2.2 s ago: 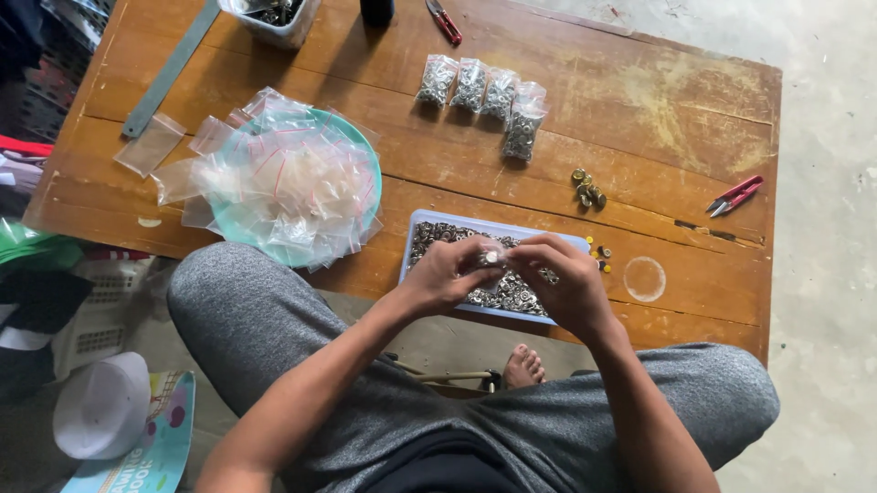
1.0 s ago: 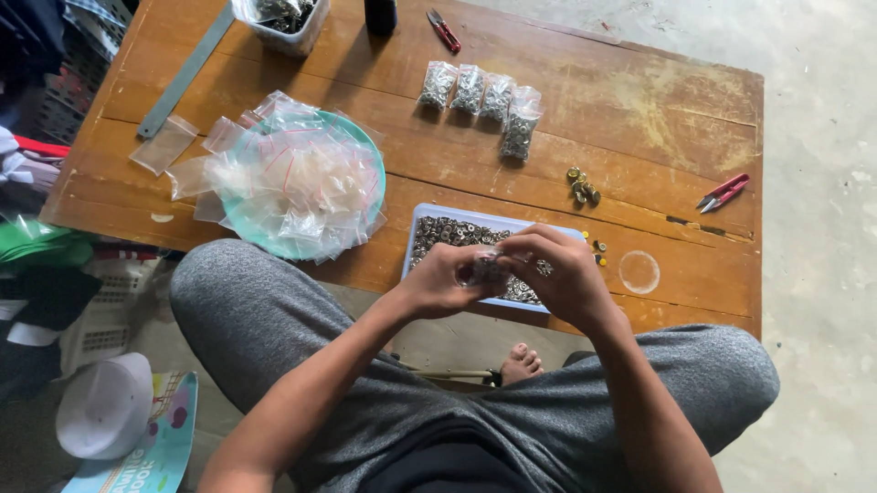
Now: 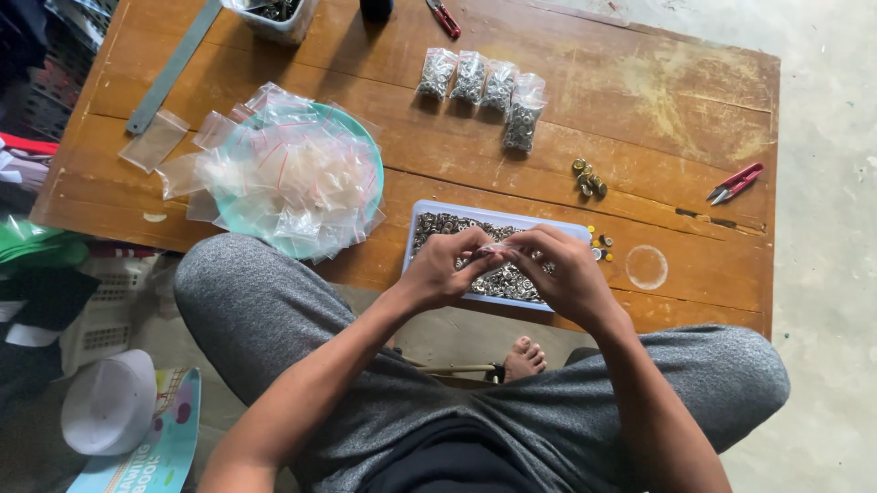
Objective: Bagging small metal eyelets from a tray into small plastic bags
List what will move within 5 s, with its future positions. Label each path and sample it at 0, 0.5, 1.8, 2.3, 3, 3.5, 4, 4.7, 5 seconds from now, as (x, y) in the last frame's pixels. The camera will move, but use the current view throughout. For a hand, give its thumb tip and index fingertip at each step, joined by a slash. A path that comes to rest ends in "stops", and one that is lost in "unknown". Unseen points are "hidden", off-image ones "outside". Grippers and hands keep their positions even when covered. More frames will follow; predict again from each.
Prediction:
small zip bag filled with eyelets: (489, 257) (486, 276) (492, 212) (490, 110) stops
empty clear zip bag: hidden hidden hidden hidden hidden (228, 159) (279, 145) (503, 230) (522, 210)
left hand: (501, 261)/(496, 256) (496, 254)/(494, 267) (495, 253)/(488, 219) (484, 249)/(475, 243) (442, 214)/(442, 198) (286, 171)/(258, 151) (305, 134)/(297, 124) (518, 226)/(474, 229) (515, 203)/(488, 162)
right hand: (509, 254)/(506, 246) (502, 251)/(501, 246) (517, 204)/(511, 194) (501, 88)/(500, 88) (556, 212)/(549, 179) (551, 242)/(546, 205) (556, 244)/(550, 213) (524, 236)/(524, 223) (545, 216)/(546, 214)

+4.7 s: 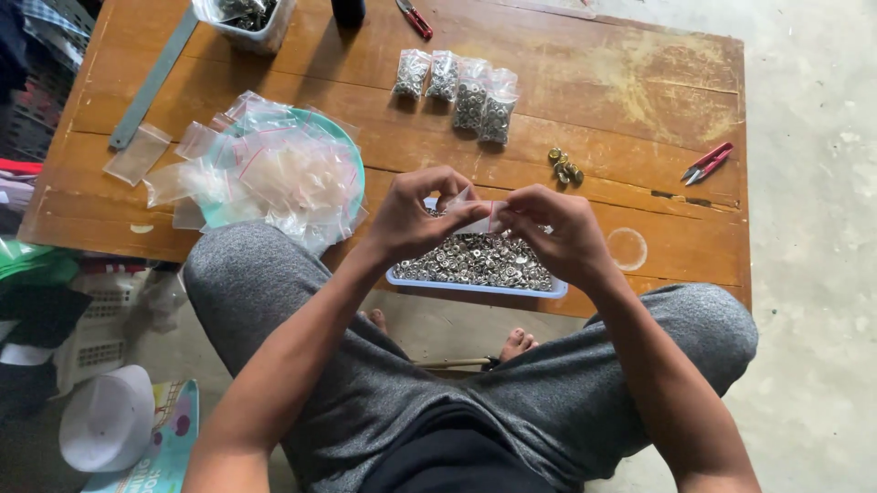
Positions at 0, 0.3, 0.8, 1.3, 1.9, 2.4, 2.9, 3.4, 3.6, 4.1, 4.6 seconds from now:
empty clear zip bag: (476, 215) (494, 196) (500, 209) (482, 209) (468, 237) (479, 252) (488, 242) (489, 213) (487, 209) (478, 225) (475, 243)
left hand: (488, 210)/(447, 216) (483, 186)/(454, 150) (494, 230)/(502, 224) (492, 226)/(475, 206) (479, 252)/(490, 205) (491, 259)/(497, 221) (485, 246)/(495, 213) (454, 201)/(470, 175) (466, 199)/(471, 186) (470, 213)/(459, 179) (489, 260)/(497, 205)
right hand: (497, 220)/(495, 208) (515, 200)/(518, 198) (504, 220)/(502, 220) (489, 217)/(506, 225) (480, 236)/(492, 234) (492, 241)/(490, 223) (484, 232)/(488, 203) (500, 213)/(495, 197) (500, 205)/(495, 202) (488, 218)/(488, 216) (486, 230)/(494, 251)

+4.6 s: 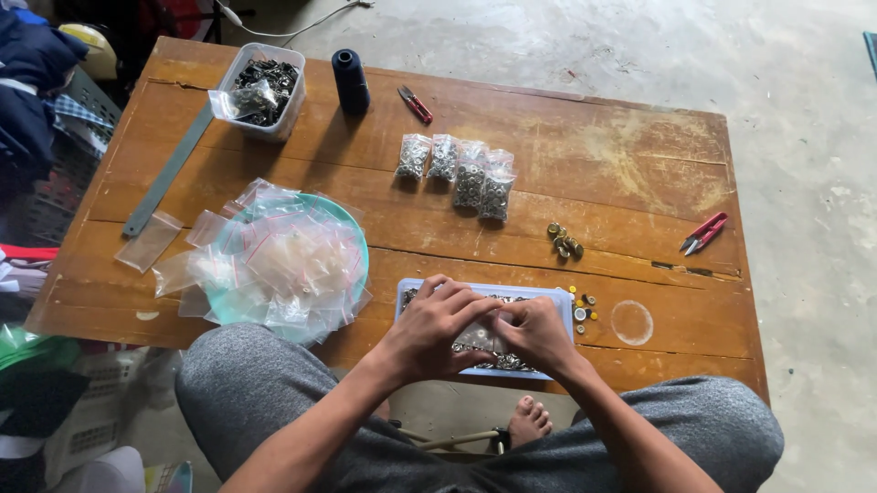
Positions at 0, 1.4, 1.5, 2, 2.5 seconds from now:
empty clear zip bag: (480, 334) (461, 298) (460, 299) (459, 300) (451, 280)
left hand: (495, 355)/(501, 302) (471, 320)/(473, 278) (469, 321)/(472, 277) (469, 324)/(471, 272) (461, 298)/(457, 262)
right hand: (490, 316)/(499, 338) (475, 341)/(477, 339) (488, 342)/(493, 341) (483, 341)/(478, 310) (440, 359)/(438, 359)

